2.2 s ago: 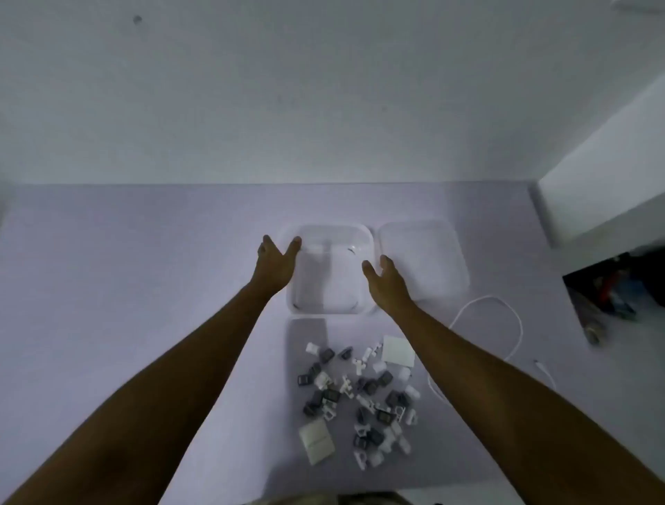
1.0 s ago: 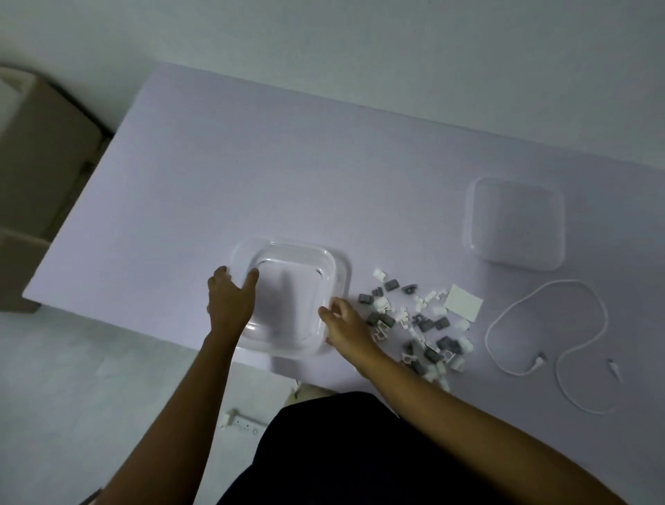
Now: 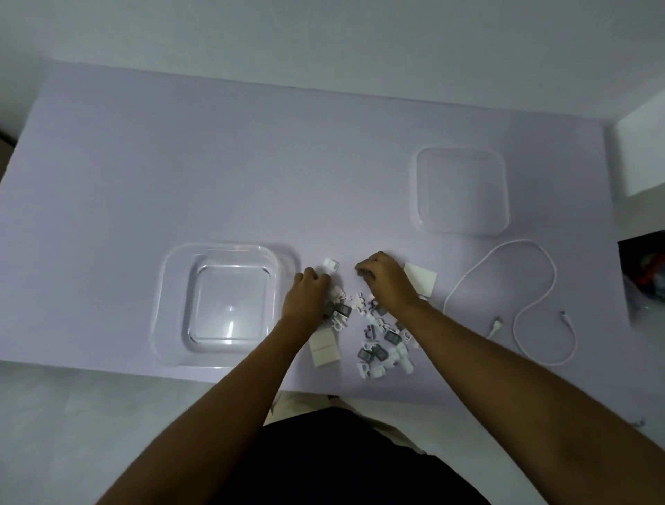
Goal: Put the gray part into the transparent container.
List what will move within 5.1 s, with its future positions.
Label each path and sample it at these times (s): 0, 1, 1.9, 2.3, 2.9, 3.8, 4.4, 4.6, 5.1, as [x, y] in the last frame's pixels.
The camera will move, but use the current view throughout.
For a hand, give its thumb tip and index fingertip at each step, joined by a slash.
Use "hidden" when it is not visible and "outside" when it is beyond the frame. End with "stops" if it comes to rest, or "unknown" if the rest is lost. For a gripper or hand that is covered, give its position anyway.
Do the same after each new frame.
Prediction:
handful of gray plastic parts: hidden hidden [416, 313] [408, 300] [399, 308] [386, 318] [351, 311] [343, 314] [401, 317]
left hand: [323, 296]/[324, 280] [323, 277]/[324, 285] [333, 307]/[323, 303] [332, 317]/[315, 303] [337, 301]/[332, 314] [313, 309]/[304, 316] [320, 310]/[314, 305] [316, 309]/[310, 320] [335, 314]/[328, 323]
right hand: [368, 276]/[358, 268] [401, 284]/[401, 305] [413, 301]/[411, 300] [409, 277]/[403, 288] [374, 305]/[367, 293] [389, 284]/[386, 310] [342, 309]/[344, 311] [337, 315]/[343, 309] [393, 292]/[395, 301]

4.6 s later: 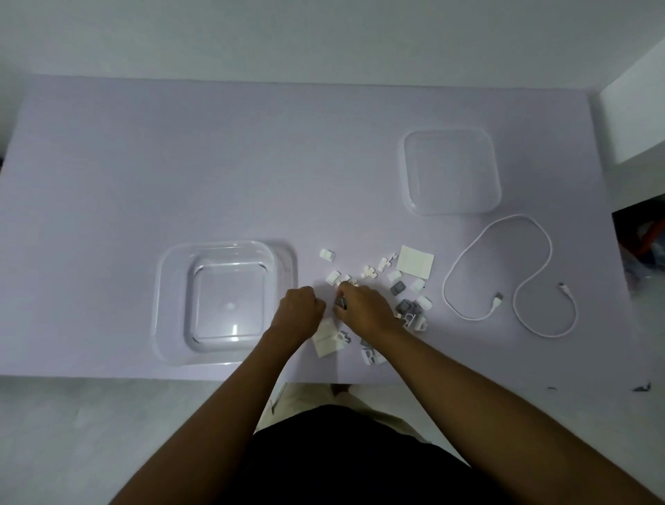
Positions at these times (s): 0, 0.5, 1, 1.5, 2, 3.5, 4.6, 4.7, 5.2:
handful of gray plastic parts: [342, 302] [399, 299] [444, 313] [411, 329] [397, 313] [212, 326] [205, 324] [200, 325] [205, 326]
left hand: [315, 299]/[310, 310] [334, 303]/[328, 311] [372, 324]/[370, 316] [371, 313]/[364, 304] [354, 298]/[347, 295] [153, 290]/[150, 288] [167, 279]/[175, 287] [167, 279]/[175, 287] [212, 264]/[209, 248]
right hand: [336, 303]/[343, 298] [390, 276]/[392, 284] [451, 297]/[434, 295] [394, 328]/[397, 322] [388, 314]/[393, 314] [214, 300]/[222, 307] [205, 327]/[212, 310] [192, 330]/[203, 316] [270, 310]/[262, 300]

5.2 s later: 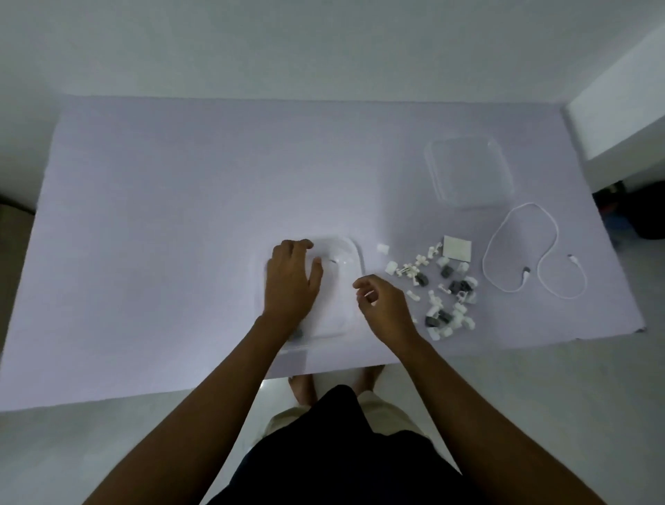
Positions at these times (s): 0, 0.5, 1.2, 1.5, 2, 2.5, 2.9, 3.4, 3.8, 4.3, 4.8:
handful of gray plastic parts: hidden [438, 323] [458, 311] [466, 306] [481, 284] [469, 286] [501, 287] [487, 288] [458, 284] [500, 295] hidden
left hand: [317, 258]/[307, 245] [411, 316]/[409, 304] [418, 275]/[421, 282] [425, 281]/[425, 270] [444, 271]/[435, 275] [453, 265]/[453, 271] [453, 263]/[438, 275] [458, 268]/[446, 268] [447, 259]/[445, 267] [449, 270]/[447, 277] [435, 275]/[435, 284]
right hand: [363, 297]/[355, 289] [438, 331]/[434, 322] [439, 313]/[433, 307] [463, 294]/[464, 288] [475, 287]/[479, 288] [464, 287]/[469, 287] [503, 278]/[498, 279] [473, 286]/[477, 288] [456, 288]/[457, 280] [502, 293]/[502, 291] [463, 314]/[478, 320]

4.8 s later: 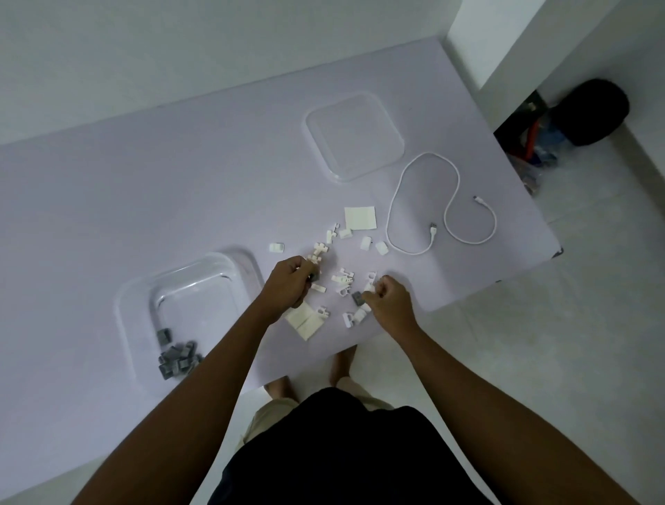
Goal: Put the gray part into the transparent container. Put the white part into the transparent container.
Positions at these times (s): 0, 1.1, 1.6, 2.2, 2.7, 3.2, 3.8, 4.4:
handful of gray plastic parts: hidden hidden [215, 309] [169, 363] [183, 353] hidden hidden hidden
left hand: [312, 268]/[310, 280] [188, 340]/[177, 344] [181, 362]/[175, 355] [107, 326]/[116, 324] [108, 327]/[130, 329] [125, 304]/[114, 298] [323, 310]/[327, 295] [316, 286]/[314, 291]
right hand: [365, 294]/[378, 297] [308, 277]/[316, 278] [198, 309]/[201, 316] [165, 354]/[167, 360] [199, 359]/[181, 323] [213, 326]/[194, 311] [348, 330]/[352, 310] [351, 315]/[349, 303]

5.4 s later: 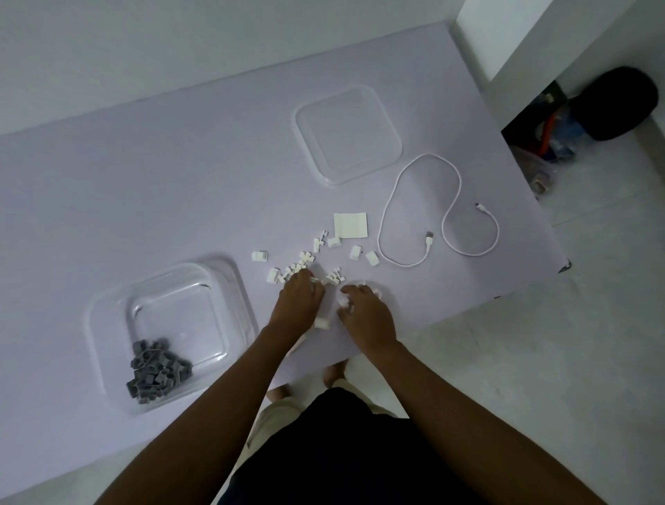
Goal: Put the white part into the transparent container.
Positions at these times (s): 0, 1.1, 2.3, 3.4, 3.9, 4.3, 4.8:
handful of white plastic parts: hidden [343, 237] hidden [391, 264] [363, 265] [362, 262] [350, 257]
left hand: [316, 280]/[313, 283] [274, 266]/[265, 271] [260, 252]/[253, 251] [319, 276]/[321, 269] [330, 277]/[331, 268] [337, 278]/[336, 269] [311, 277]/[301, 273]
right hand: [342, 306]/[343, 290] [340, 246]/[337, 235] [366, 234]/[374, 244] [387, 244]/[383, 252] [355, 272]/[357, 252] [356, 266]/[362, 257] [336, 254]/[341, 252]

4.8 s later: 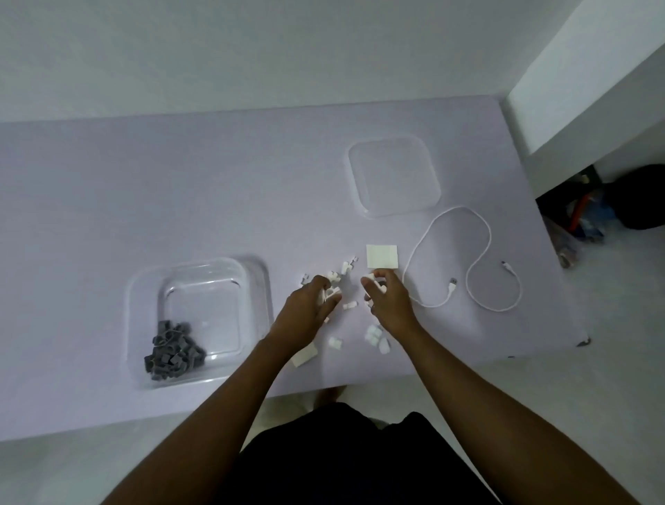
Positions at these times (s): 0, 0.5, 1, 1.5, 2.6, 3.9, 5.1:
handful of white plastic parts: [375, 285] [277, 289] [265, 296] [207, 338] [225, 347] stops
handful of white plastic parts: [330, 293] [225, 338] [226, 346] [216, 355] hidden hidden hidden
left hand: [340, 294]/[330, 289] [231, 335]/[225, 334] [231, 344]/[232, 323] [133, 322]/[120, 314] [141, 303]/[124, 291] [340, 325]/[340, 315] [376, 321]/[365, 315]
right hand: [364, 279]/[369, 279] [261, 273]/[262, 278] [248, 282]/[250, 285] [195, 342]/[204, 326] [207, 333]/[207, 328] [366, 348]/[358, 337] [392, 330]/[393, 320]

